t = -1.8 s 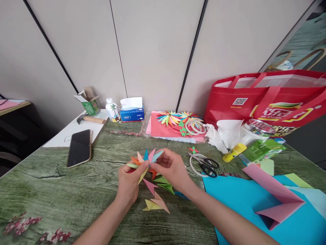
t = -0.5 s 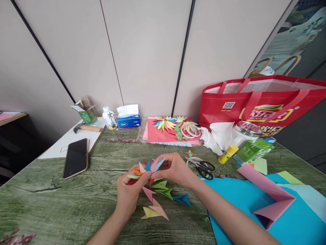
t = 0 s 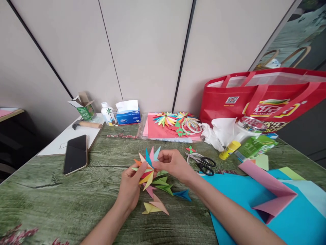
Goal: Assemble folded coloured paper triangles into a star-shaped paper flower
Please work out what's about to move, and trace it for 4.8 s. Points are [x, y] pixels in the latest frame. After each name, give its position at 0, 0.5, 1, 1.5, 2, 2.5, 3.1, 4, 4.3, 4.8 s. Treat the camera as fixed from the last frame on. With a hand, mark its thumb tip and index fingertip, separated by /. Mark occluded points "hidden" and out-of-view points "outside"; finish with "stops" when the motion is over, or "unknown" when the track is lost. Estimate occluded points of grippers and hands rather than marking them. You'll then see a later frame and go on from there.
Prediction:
multicoloured folded paper star flower: [148, 168] [150, 176] [149, 175] [149, 175] [148, 178] [149, 178] [150, 182] [154, 200] [155, 202] [156, 186]
left hand: [149, 164]/[150, 168] [153, 167]/[151, 172] [148, 164]/[145, 174] [147, 165]/[145, 175] [148, 168]/[143, 176] [151, 168]/[150, 171] [149, 172]/[151, 165] [154, 183]/[161, 171] [152, 185]/[161, 172] [148, 166]/[156, 162]
right hand: [152, 167]/[159, 164] [152, 172]/[154, 169] [149, 165]/[151, 169] [147, 175]/[152, 168] [145, 175]/[152, 169] [146, 174]/[155, 177] [148, 168]/[144, 167] [156, 186]/[149, 187] [155, 185]/[151, 184] [158, 172]/[154, 169]

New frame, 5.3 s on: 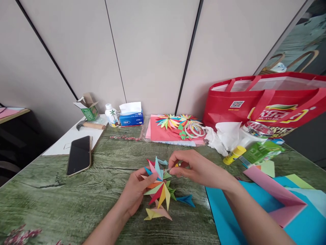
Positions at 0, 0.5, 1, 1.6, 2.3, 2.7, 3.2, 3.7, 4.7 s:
multicoloured folded paper star flower: [159, 184] [159, 195] [158, 191] [157, 190] [160, 198] [160, 200] [161, 200] [159, 194] [160, 192]
left hand: [158, 174]/[160, 174] [164, 182]/[162, 187] [160, 178]/[159, 181] [160, 177]/[158, 181] [166, 186]/[162, 190] [168, 188]/[164, 194] [168, 187]/[165, 191] [166, 183]/[161, 187] [154, 195]/[165, 192]
right hand: [170, 170]/[174, 172] [171, 184]/[174, 188] [173, 179]/[174, 178] [169, 178]/[169, 180] [171, 189]/[171, 188] [171, 192]/[171, 191] [170, 190]/[173, 190] [169, 190]/[168, 184] [170, 191]/[169, 189]

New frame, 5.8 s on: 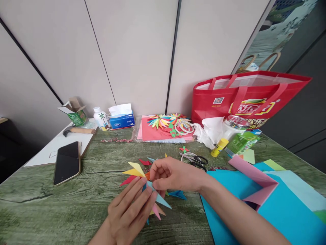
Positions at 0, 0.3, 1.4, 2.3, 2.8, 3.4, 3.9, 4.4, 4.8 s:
multicoloured folded paper star flower: [146, 189] [148, 189] [147, 179] [145, 195] [145, 203] [145, 205] [146, 203] [148, 194] [149, 194]
left hand: [145, 200]/[155, 197] [148, 203]/[158, 201] [146, 171]/[144, 171] [150, 172]/[151, 178] [154, 179]/[155, 182] [155, 181]/[156, 183] [155, 178]/[155, 180] [152, 174]/[152, 173] [151, 172]/[151, 173]
right hand: [154, 188]/[153, 184] [153, 193]/[153, 187] [152, 167]/[148, 169] [156, 181]/[151, 182] [157, 189]/[150, 190] [158, 192]/[153, 191] [158, 189]/[155, 189] unknown

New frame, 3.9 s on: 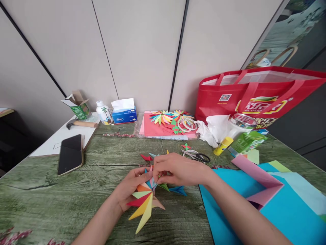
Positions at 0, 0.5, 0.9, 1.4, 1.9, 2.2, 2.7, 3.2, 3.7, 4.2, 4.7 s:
multicoloured folded paper star flower: [146, 196] [149, 188] [150, 188] [150, 187] [149, 186] [149, 187] [149, 188] [147, 190] stops
left hand: [155, 173]/[156, 175] [153, 169]/[153, 168] [152, 167]/[152, 168] [153, 167]/[152, 166] [152, 166]/[152, 166] [152, 168]/[152, 167] [153, 169]/[152, 169] [153, 168]/[153, 170] [154, 170]/[154, 172] stops

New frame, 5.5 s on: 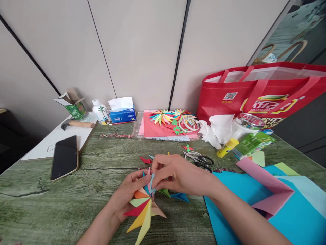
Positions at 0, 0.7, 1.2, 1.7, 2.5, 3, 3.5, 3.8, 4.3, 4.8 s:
multicoloured folded paper star flower: [145, 203] [146, 205] [145, 204] [146, 204] [148, 190] [146, 182] [147, 181] [144, 177] [140, 176] [140, 175]
left hand: [155, 177]/[154, 179] [156, 179]/[155, 179] [156, 179]/[156, 178] [156, 178]/[156, 177] [148, 170]/[148, 170] [144, 169]/[141, 169] [145, 170]/[141, 172] [141, 171]/[139, 170] [140, 173]/[139, 170] [139, 174]/[138, 172]
right hand: [156, 188]/[152, 191] [157, 191]/[153, 193] [157, 190]/[154, 190] [158, 189]/[154, 190] [160, 180]/[156, 182] [155, 174]/[153, 177] [156, 176]/[154, 177] [154, 175]/[152, 179] [153, 175]/[152, 178] [153, 172]/[152, 176]

